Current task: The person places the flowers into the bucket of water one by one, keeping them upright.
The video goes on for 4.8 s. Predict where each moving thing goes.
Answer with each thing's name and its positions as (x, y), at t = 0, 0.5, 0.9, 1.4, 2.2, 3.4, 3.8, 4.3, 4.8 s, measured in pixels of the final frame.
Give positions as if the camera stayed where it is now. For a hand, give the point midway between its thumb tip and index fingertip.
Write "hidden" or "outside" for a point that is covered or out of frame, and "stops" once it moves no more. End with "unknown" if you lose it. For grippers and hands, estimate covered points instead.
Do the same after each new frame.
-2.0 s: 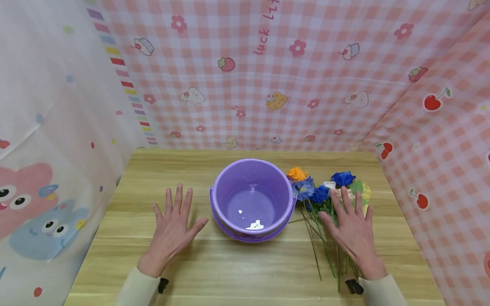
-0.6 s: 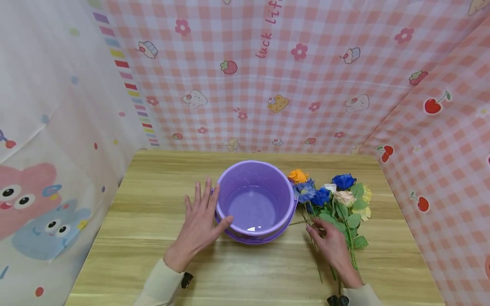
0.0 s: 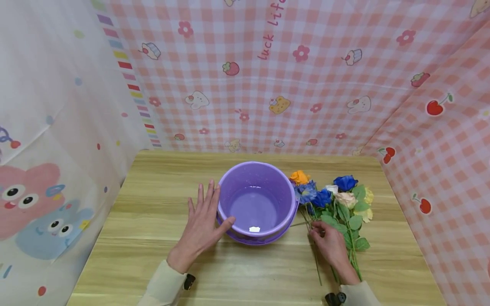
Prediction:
blue and yellow iris: (307, 192) (309, 189) (315, 181) (318, 166) (311, 145) (269, 123) (253, 126) (240, 147) (238, 153)
right hand: (307, 224) (309, 222) (313, 214) (312, 200) (308, 182) (274, 165) (261, 167) (251, 181) (249, 184)

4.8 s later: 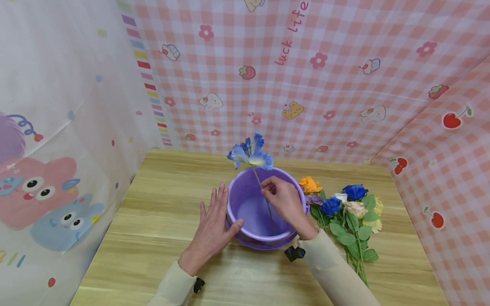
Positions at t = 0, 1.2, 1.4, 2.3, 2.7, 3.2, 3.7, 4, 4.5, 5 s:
right hand: (260, 187) (268, 185) (278, 186) (322, 197) (324, 209) (341, 217) (362, 222) (362, 230) (358, 236) (352, 239)

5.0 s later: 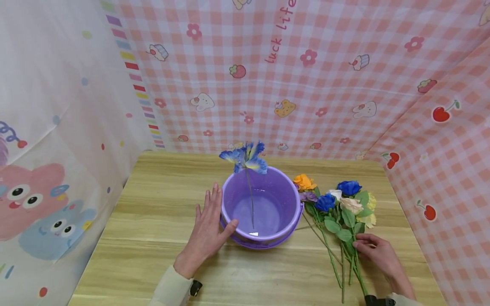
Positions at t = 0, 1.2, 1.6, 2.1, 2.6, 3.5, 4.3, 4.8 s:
peach rose: (351, 205) (362, 183) (364, 170) (357, 155) (344, 137) (328, 117) (312, 105) (289, 119)
right hand: (348, 235) (358, 215) (355, 204) (345, 194) (333, 179) (317, 165) (301, 158) (281, 167)

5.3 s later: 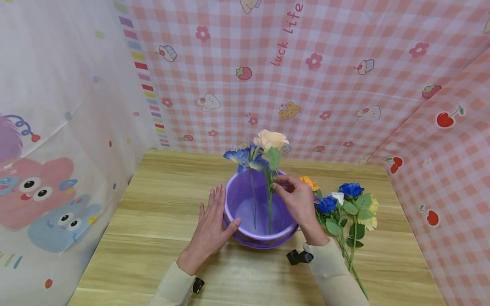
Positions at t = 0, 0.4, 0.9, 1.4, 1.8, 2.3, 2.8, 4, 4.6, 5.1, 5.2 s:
peach rose: (271, 140) (264, 146) (270, 155) stops
right hand: (271, 182) (266, 184) (266, 184) (288, 185) (312, 195) (344, 208) (360, 221) (354, 232) (352, 232) stops

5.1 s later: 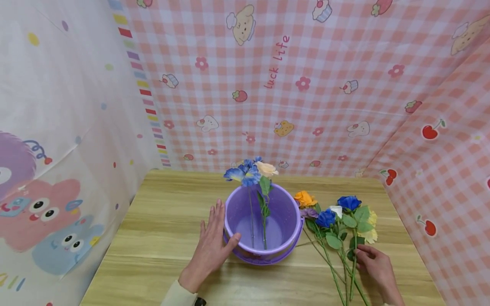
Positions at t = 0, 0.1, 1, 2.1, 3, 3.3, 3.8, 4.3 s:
blue rose: (349, 203) (349, 203) (353, 199) (364, 176) (351, 149) (340, 140) (323, 126) (304, 117)
right hand: (351, 244) (350, 244) (354, 240) (354, 225) (336, 205) (328, 199) (313, 190) (297, 184)

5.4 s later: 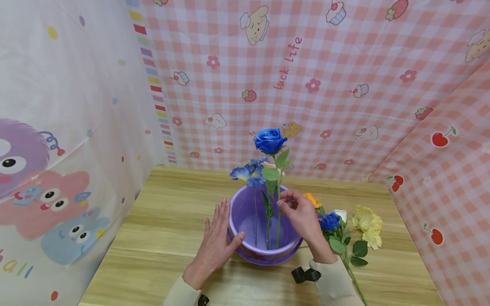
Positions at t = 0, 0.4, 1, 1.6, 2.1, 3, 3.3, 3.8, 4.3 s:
blue rose: (269, 141) (261, 149) (254, 155) (250, 156) stops
right hand: (276, 198) (272, 202) (269, 205) (268, 201) (284, 199) (324, 213) (328, 219) (338, 229) (345, 240)

